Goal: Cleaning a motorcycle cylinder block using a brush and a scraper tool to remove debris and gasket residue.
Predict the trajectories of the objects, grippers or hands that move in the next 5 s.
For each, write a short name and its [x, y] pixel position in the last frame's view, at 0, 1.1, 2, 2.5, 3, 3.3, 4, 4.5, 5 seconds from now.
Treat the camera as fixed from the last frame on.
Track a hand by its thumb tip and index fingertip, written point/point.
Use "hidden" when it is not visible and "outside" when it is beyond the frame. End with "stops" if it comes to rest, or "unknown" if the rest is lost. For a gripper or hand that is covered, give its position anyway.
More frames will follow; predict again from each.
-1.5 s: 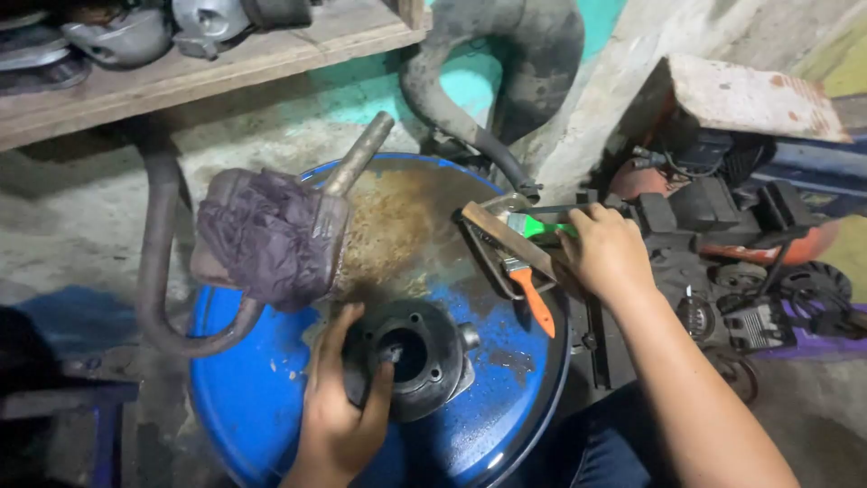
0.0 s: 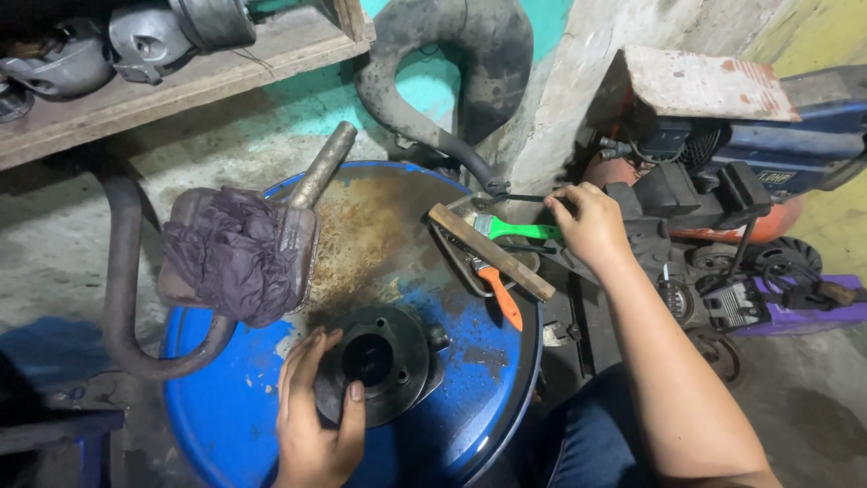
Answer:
small black scrubbing brush: hidden hidden hidden hidden [519, 239] [514, 229] [454, 301] [459, 322] [458, 325]
thin black scraper tool: [526, 198] [517, 216] [524, 215] stops
left hand: [353, 385]/[321, 338] [346, 384]/[333, 343] [345, 384]/[333, 346] [351, 380]/[337, 342] [356, 379]/[342, 338] [358, 376]/[345, 335] [346, 380]/[339, 338] [374, 336]/[354, 285] [379, 327]/[360, 280]
right hand: [551, 201]/[552, 198] [532, 249]/[529, 247] [515, 244]/[513, 231] [526, 238]/[524, 234] [543, 238]/[548, 227] [543, 229]/[553, 235] [492, 311]/[476, 295] [489, 345]/[477, 317] [506, 353]/[482, 326]

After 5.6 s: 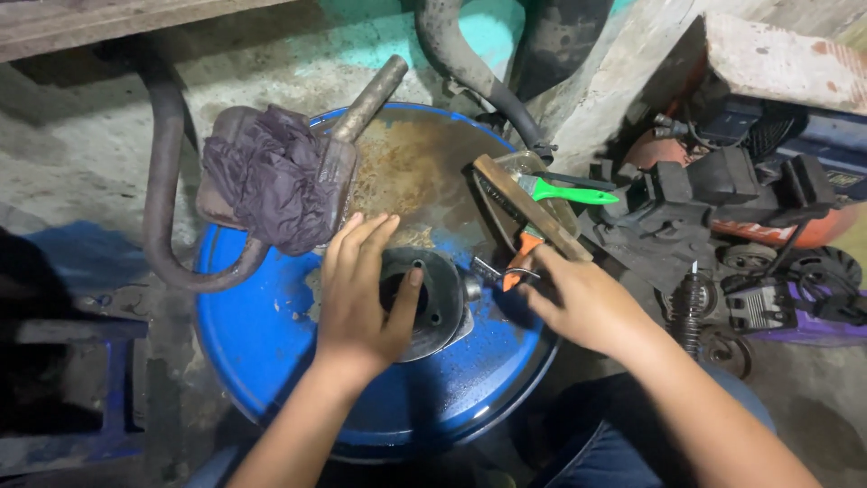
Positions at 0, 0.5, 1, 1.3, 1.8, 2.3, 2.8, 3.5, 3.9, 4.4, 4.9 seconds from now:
small black scrubbing brush: [504, 272] [521, 279] [485, 288] [482, 285] [475, 276] [466, 269] [475, 279] [460, 258] [467, 262] [451, 251] [447, 254]
left hand: [417, 270]/[397, 220] [414, 271]/[395, 219] [426, 273]/[408, 228] stops
right hand: [528, 292]/[531, 263] [539, 288]/[545, 272] [535, 319]/[501, 287] [522, 315]/[488, 289] [506, 294]/[483, 280] [500, 293]/[473, 276] [509, 291]/[477, 275] [492, 265]/[458, 259] [498, 268]/[459, 262] [477, 269]/[445, 251] [482, 269]/[448, 251]

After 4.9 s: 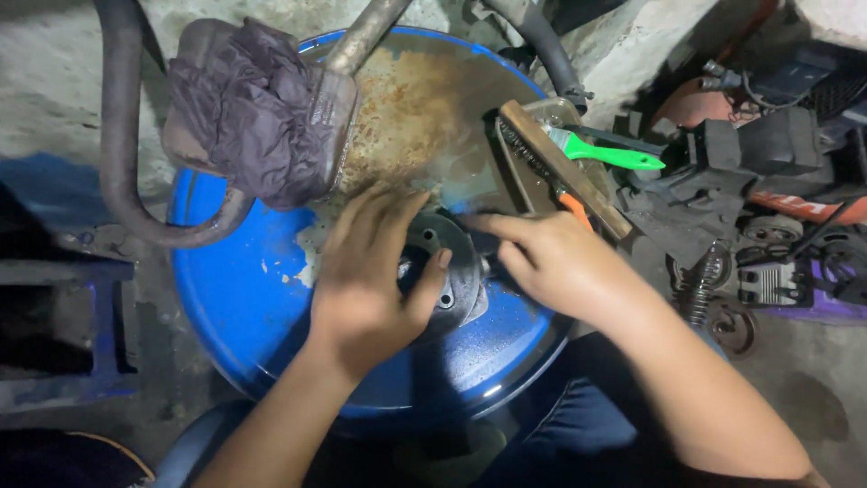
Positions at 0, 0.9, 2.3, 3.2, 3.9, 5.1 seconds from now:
dark metal cylinder block: [435, 274] [436, 274] [416, 271] [421, 274] stops
small black scrubbing brush: [463, 224] [479, 234] [508, 250] [491, 268] [493, 278] [486, 298]
left hand: [444, 252]/[424, 196] [446, 256]/[429, 199] [453, 281]/[453, 211] [453, 271]/[447, 221] [453, 276]/[455, 231] [455, 277]/[453, 231]
right hand: [504, 244]/[465, 220] [523, 246]/[478, 238] [557, 256]/[552, 253] [486, 279]/[505, 259] [491, 281]/[513, 261] [479, 307]/[505, 289]

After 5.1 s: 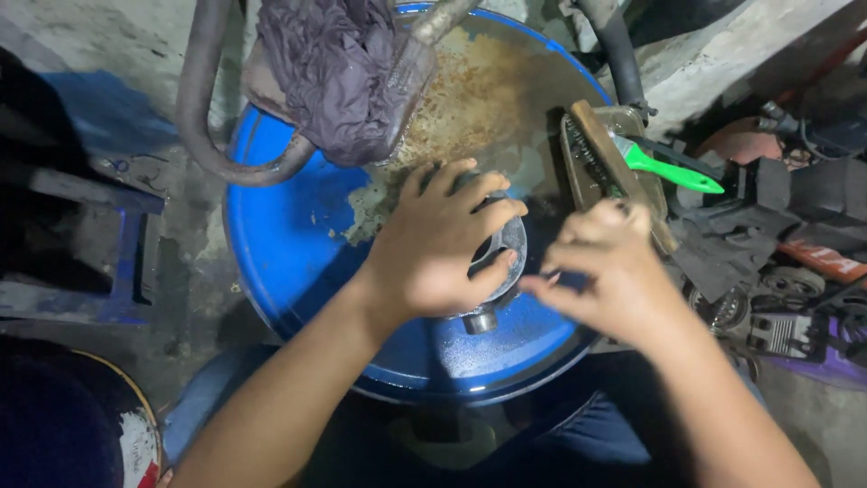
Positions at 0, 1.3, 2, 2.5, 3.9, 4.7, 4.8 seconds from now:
small black scrubbing brush: [531, 283] [541, 266] [536, 278] [532, 280] [550, 265] [519, 301] [541, 272]
right hand: [523, 291]/[551, 279] [543, 280]/[568, 263] [535, 294]/[560, 276] [529, 290]/[558, 279] [553, 279]/[576, 266] [522, 304]/[552, 298] [544, 293]/[566, 278]

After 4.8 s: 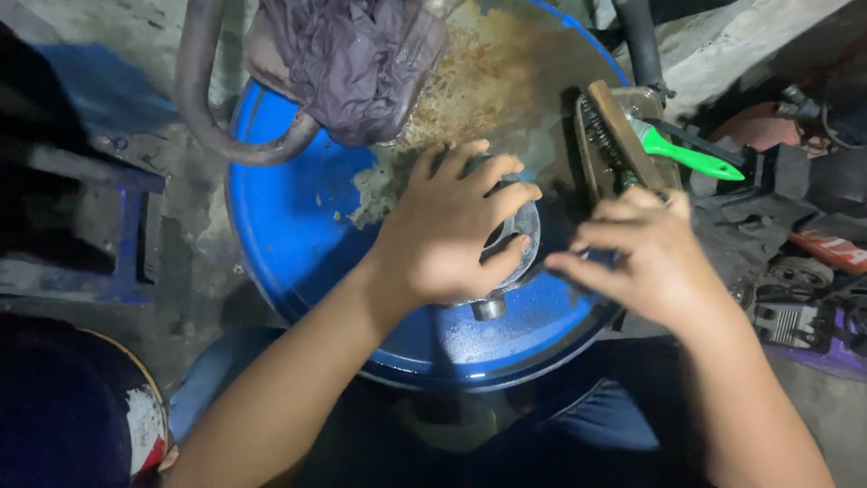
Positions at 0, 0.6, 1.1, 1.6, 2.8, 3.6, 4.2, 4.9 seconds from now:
small black scrubbing brush: [553, 260] [539, 273] [555, 250] [529, 279] [556, 255] [534, 277] [523, 293] [514, 304]
right hand: [555, 281]/[577, 267] [538, 276]/[566, 268] [551, 260]/[585, 248] [529, 286]/[560, 267] [548, 262]/[584, 246] [534, 292]/[559, 278] [528, 297]/[558, 292] [515, 306]/[563, 291]

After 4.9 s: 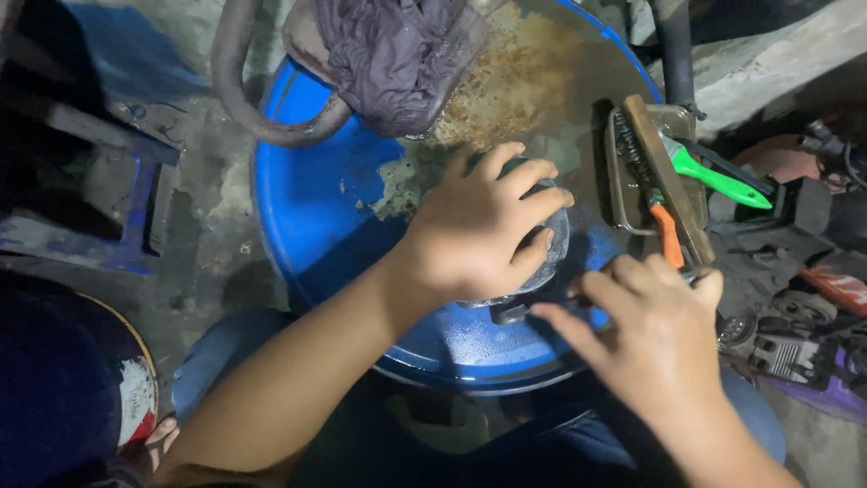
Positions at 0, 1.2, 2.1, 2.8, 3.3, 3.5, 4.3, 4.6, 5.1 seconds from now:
small black scrubbing brush: [534, 309] [540, 324] [545, 309] [556, 292] [587, 258] [578, 275] [583, 268] [580, 270] [569, 278]
right hand: [535, 311]/[585, 300] [546, 329]/[583, 325] [551, 319]/[573, 313] [560, 303]/[575, 290] [591, 273]/[610, 263] [578, 292]/[590, 276] [581, 281]/[597, 272] [577, 278]/[608, 273] [565, 284]/[599, 283]

